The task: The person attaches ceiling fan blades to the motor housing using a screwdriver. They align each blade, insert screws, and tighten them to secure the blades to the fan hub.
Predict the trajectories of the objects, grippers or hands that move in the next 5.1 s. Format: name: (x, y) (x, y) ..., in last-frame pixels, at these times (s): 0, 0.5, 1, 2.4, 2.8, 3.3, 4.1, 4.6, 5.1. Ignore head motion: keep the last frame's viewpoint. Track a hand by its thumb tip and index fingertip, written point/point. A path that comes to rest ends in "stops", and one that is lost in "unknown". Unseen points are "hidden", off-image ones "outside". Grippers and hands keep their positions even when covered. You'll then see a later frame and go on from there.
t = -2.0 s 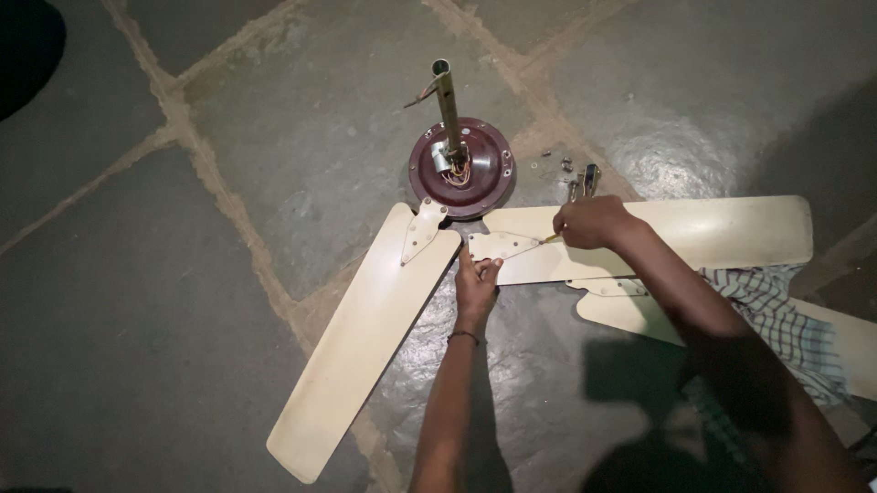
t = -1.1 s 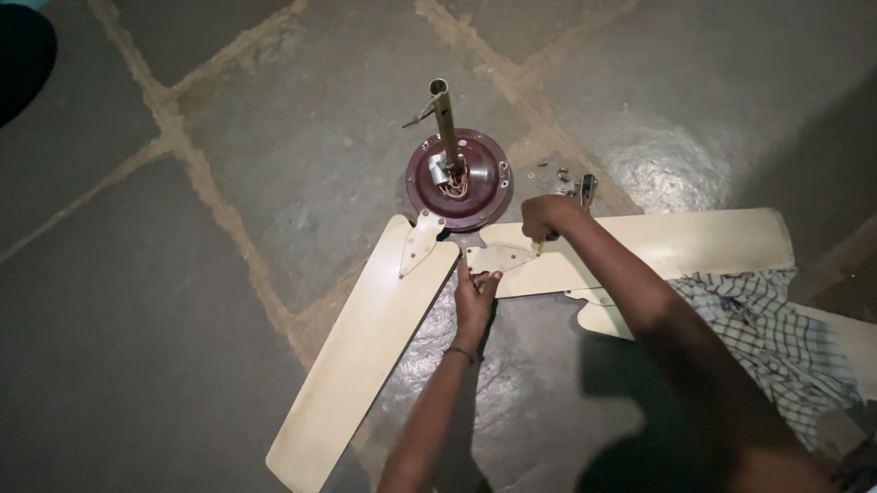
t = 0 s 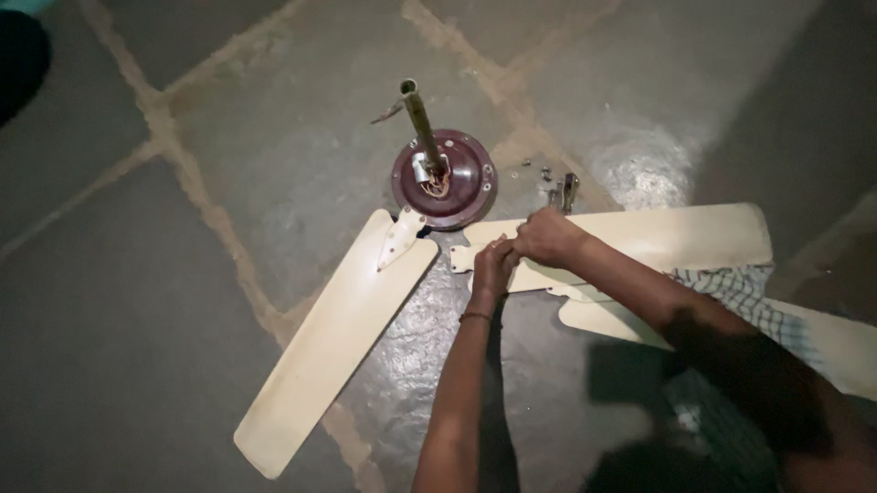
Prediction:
yellow-handled screwdriver: hidden hidden (536, 249) (532, 253) hidden hidden hidden (518, 254) (536, 250)
left hand: (518, 249)/(518, 249) (538, 269)/(514, 227) (533, 256)/(524, 247) (528, 258)/(520, 249) (514, 257)/(515, 242) (521, 260)/(520, 250) (530, 260)/(525, 249) (524, 263)/(519, 245) (525, 258)/(522, 254)
right hand: (528, 247)/(534, 248) (522, 243)/(522, 232) (537, 240)/(552, 245) (526, 249)/(534, 249) (514, 257)/(513, 256) (515, 253)/(518, 237) (522, 253)/(532, 241) (539, 258)/(540, 260) (533, 238)/(551, 244)

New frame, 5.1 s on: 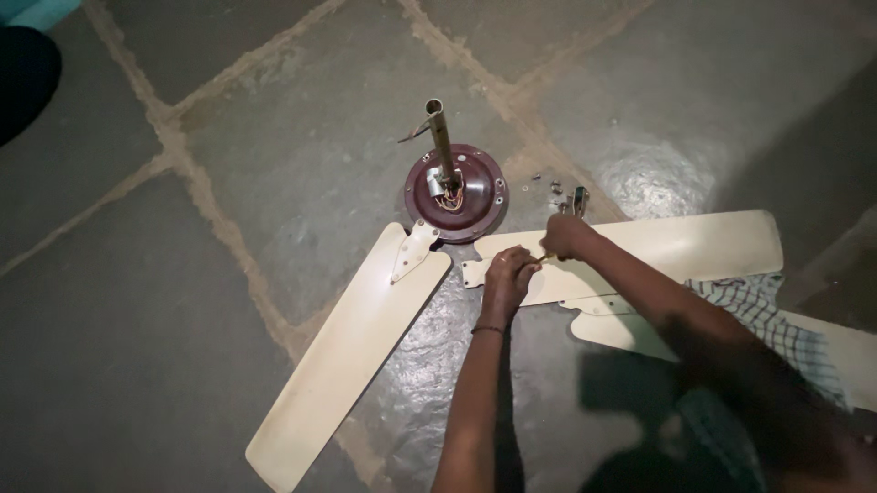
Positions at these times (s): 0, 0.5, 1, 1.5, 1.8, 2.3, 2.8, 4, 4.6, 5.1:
cream fan blade: (629, 255) (634, 249) (632, 253) (642, 246) (642, 247) (641, 246) (630, 242) (620, 221) stops
yellow-handled screwdriver: (545, 257) (540, 262) (524, 275) (563, 261) (559, 262) (544, 263) hidden (513, 232) (541, 239) (547, 248)
left hand: (536, 266)/(534, 261) (541, 274)/(530, 244) (546, 277)/(528, 241) (550, 275)/(527, 242) (551, 276)/(527, 241) (548, 276)/(526, 241) (530, 272)/(536, 251) (527, 265)/(530, 257) (538, 257)/(535, 244) (548, 260)/(524, 228)
right hand: (542, 245)/(560, 251) (555, 263)/(555, 262) (533, 266)/(534, 256) (571, 265)/(565, 260) (564, 270)/(558, 262) (551, 269)/(553, 261) (539, 276)/(534, 276) (499, 223)/(514, 244) (522, 220)/(537, 218) (552, 249)/(559, 242)

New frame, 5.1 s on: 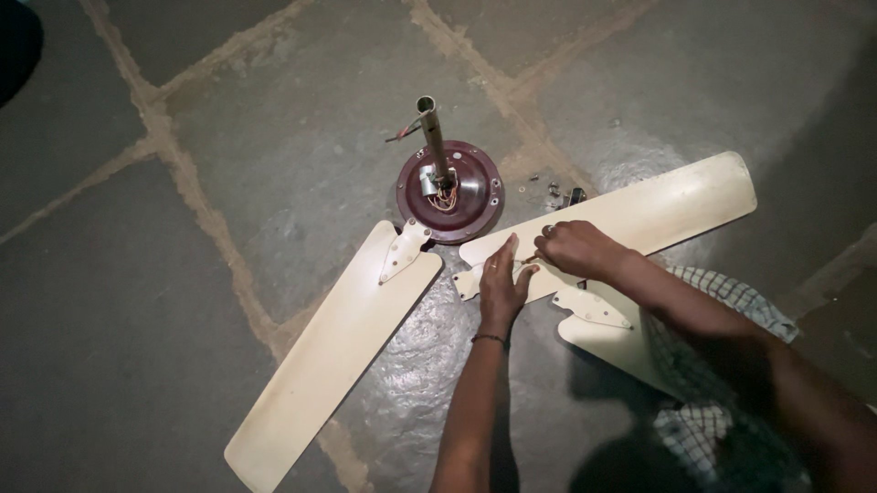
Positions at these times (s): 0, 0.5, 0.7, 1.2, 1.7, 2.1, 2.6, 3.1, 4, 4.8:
left hand: (537, 268)/(513, 235) (537, 269)/(516, 240) (527, 264)/(524, 250) (533, 268)/(520, 246) stops

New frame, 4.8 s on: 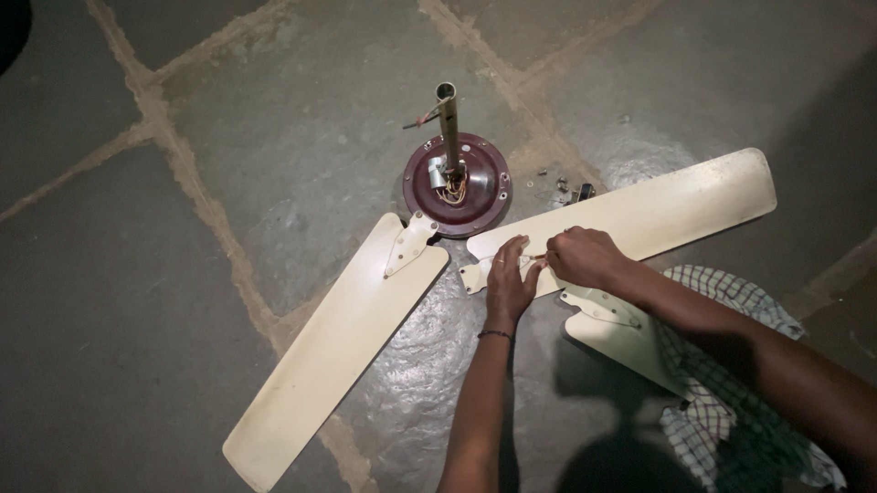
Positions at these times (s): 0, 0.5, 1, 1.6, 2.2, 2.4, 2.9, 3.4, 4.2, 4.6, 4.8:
yellow-handled screwdriver: (543, 256) (541, 256) (539, 255) (537, 253) (539, 249) (534, 250) (547, 248) (545, 248) (542, 248) (569, 198) (556, 223)
left hand: (543, 263)/(524, 237) (540, 265)/(527, 241) (527, 272)/(526, 250) (535, 259)/(531, 249) (541, 263)/(528, 239) (536, 262)/(530, 248) (543, 263)/(531, 242) (536, 261)/(534, 251) (539, 261)/(530, 247) (530, 261)/(531, 250) (526, 257)/(527, 251)
right hand: (550, 255)/(558, 259) (549, 261)/(557, 259) (537, 271)/(544, 267) (550, 256)/(534, 244) (555, 251)/(538, 249) (551, 257)/(531, 251) (554, 247)/(554, 242) (543, 256)/(529, 222) (554, 247)/(534, 236) (588, 214)/(587, 203) (570, 246)/(566, 227)

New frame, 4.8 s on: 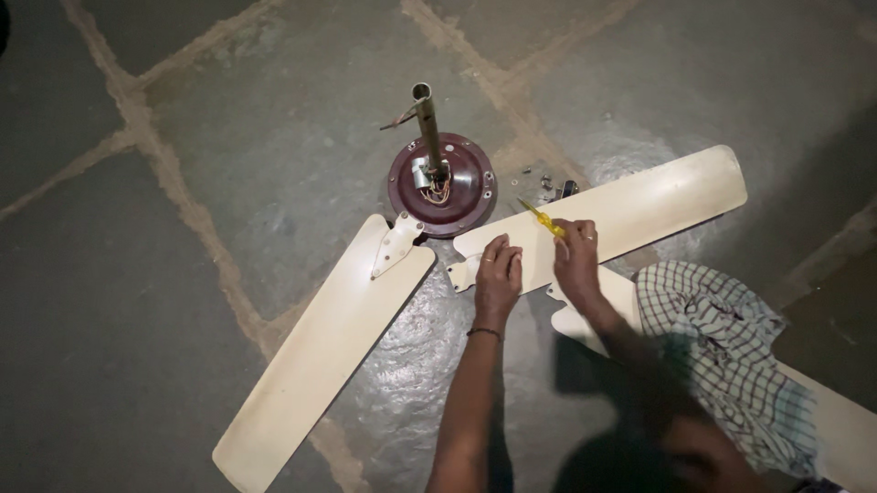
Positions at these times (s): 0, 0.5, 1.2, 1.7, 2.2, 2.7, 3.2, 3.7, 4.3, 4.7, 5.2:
cream fan blade: (602, 219) (602, 222) (602, 222) (602, 222) (609, 224) (603, 147) (559, 118) (520, 111) (597, 161) (631, 213) (603, 239)
yellow-handled screwdriver: (545, 220) (537, 214) (542, 212) (548, 211) (565, 217) (620, 238) (565, 254) (569, 262) (634, 245) (606, 252) (566, 262)
left hand: (515, 256)/(517, 249) (502, 248)/(506, 245) (506, 206)/(507, 194) (509, 222)/(521, 204) (514, 267)/(521, 243) (520, 249)/(519, 245) (509, 253)/(512, 242) (506, 253)/(507, 237) (534, 260)/(525, 241) (520, 275)/(533, 252) (470, 289)/(443, 260)
right hand: (560, 244)/(556, 224) (548, 239)/(551, 217) (548, 237)/(554, 217) (552, 236)/(560, 216) (576, 235)/(578, 221) (587, 237)/(602, 240) (526, 267)/(559, 263) (534, 271)/(562, 255) (587, 243)/(609, 243) (582, 247)/(584, 254) (617, 251)/(611, 257)

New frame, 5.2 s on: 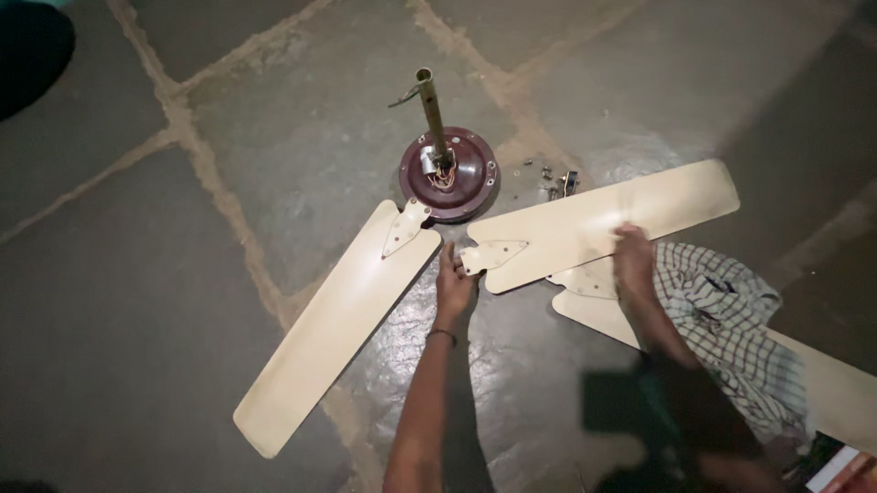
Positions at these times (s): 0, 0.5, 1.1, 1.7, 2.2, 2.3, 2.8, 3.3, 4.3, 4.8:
yellow-handled screwdriver: (567, 241) (528, 249) (523, 243) (520, 240) (521, 239) (521, 239) (511, 242) (510, 246) (508, 254) (513, 246)
left hand: (478, 269)/(453, 243) (504, 264)/(490, 241) (502, 261)/(494, 244) (502, 261)/(495, 245) (501, 261)/(495, 245) (501, 261)/(496, 246) (501, 261)/(496, 246) (507, 265)/(487, 241) (507, 260)/(497, 245) (509, 260)/(498, 248)
right hand: (617, 232)/(612, 239) (526, 255)/(526, 247) (525, 250)/(525, 243) (521, 246)/(520, 239) (518, 246)/(522, 239) (518, 246)/(520, 238) (512, 247)/(520, 238) (509, 248)/(506, 246) (517, 255)/(519, 250) (515, 238)/(525, 240)

